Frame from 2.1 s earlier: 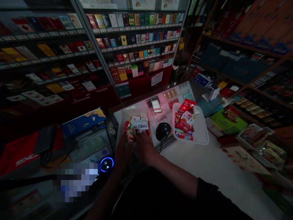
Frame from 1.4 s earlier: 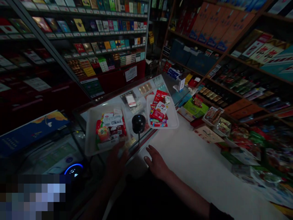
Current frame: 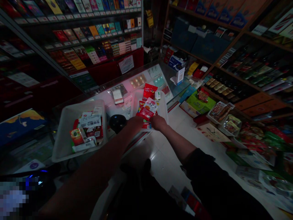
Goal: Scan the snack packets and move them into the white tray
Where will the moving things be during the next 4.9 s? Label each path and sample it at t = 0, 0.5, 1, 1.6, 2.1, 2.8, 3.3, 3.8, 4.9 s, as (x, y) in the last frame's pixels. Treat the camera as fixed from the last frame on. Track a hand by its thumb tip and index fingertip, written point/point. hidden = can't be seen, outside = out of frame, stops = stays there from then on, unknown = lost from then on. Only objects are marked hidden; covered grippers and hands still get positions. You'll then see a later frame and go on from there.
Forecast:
slim red snack stick packet: (146, 125) (146, 125) (150, 123) (144, 120) (126, 112) (113, 109) (112, 109) (113, 109) (82, 116)
left hand: (143, 124)/(142, 124) (146, 123)/(144, 122) (146, 122)/(145, 122) (135, 120)/(134, 120) (118, 110)/(118, 112) (102, 108)/(104, 110) (104, 109)/(106, 111) (105, 108)/(108, 110) unknown
right hand: (152, 123)/(152, 122) (149, 122)/(150, 121) (157, 121)/(157, 122) (151, 119)/(151, 121) (137, 112)/(135, 113) (120, 109)/(120, 110) (122, 109)/(122, 110) (122, 110)/(122, 111) (87, 123)/(90, 121)

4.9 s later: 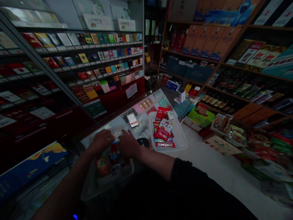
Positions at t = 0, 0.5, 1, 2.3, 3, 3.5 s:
white and red snack pouch: (164, 129) (164, 129) (164, 129) (165, 130) (150, 125) (140, 127)
right hand: (119, 149)/(120, 147) (145, 130)/(145, 130) (169, 133)/(171, 132) (173, 132)/(172, 135) (159, 126)/(159, 126) (149, 126)/(149, 127)

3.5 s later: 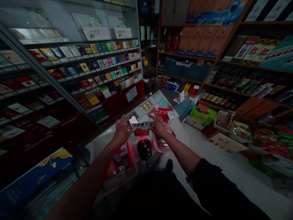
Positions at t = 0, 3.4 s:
white and red snack pouch: (141, 128) (111, 145)
left hand: (133, 129)/(133, 132) (131, 141)/(129, 136)

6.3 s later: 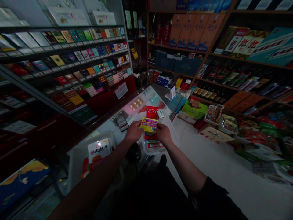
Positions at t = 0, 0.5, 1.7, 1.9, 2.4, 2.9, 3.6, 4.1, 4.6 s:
yellow snack packet: (149, 125) (133, 131) (121, 140) (121, 139) (107, 143) (74, 164) (64, 189) hidden hidden
left hand: (142, 128)/(145, 122) (131, 139)/(125, 128) (120, 148)/(114, 137) (120, 149)/(114, 138) (108, 152)/(102, 141) (75, 162)/(79, 155) (101, 145)/(100, 137) (118, 130)/(119, 126) unknown
right hand: (156, 129)/(152, 126) (140, 137)/(142, 126) (131, 150)/(132, 134) (131, 150)/(132, 134) (120, 153)/(121, 135) (79, 194)/(79, 180) (103, 170)/(101, 159) (147, 149)/(148, 142) (163, 150)/(163, 147)

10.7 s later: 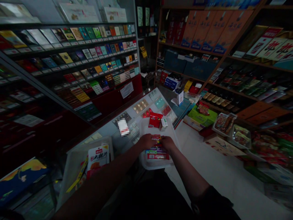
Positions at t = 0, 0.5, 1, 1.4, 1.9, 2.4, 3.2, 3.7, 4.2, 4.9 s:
red snack packet with colorful front: (156, 142) (157, 146) (150, 140) (137, 140) (125, 140) (122, 141) (119, 140) (88, 149) (68, 172) hidden
left hand: (157, 142)/(155, 141) (155, 142)/(157, 143) (147, 137)/(148, 136) (130, 138)/(134, 134) (116, 143)/(118, 140) (109, 144)/(113, 141) (107, 142)/(111, 140) (75, 147)/(77, 148) (70, 159)/(62, 165) (104, 146)/(105, 142)
right hand: (157, 141)/(157, 142) (163, 139)/(162, 141) (154, 151)/(155, 148) (147, 152)/(147, 151) (140, 142)/(140, 142) (136, 142)/(136, 143) (134, 142)/(134, 143) (102, 156)/(103, 157) (69, 194)/(72, 197) (108, 176)/(110, 178)

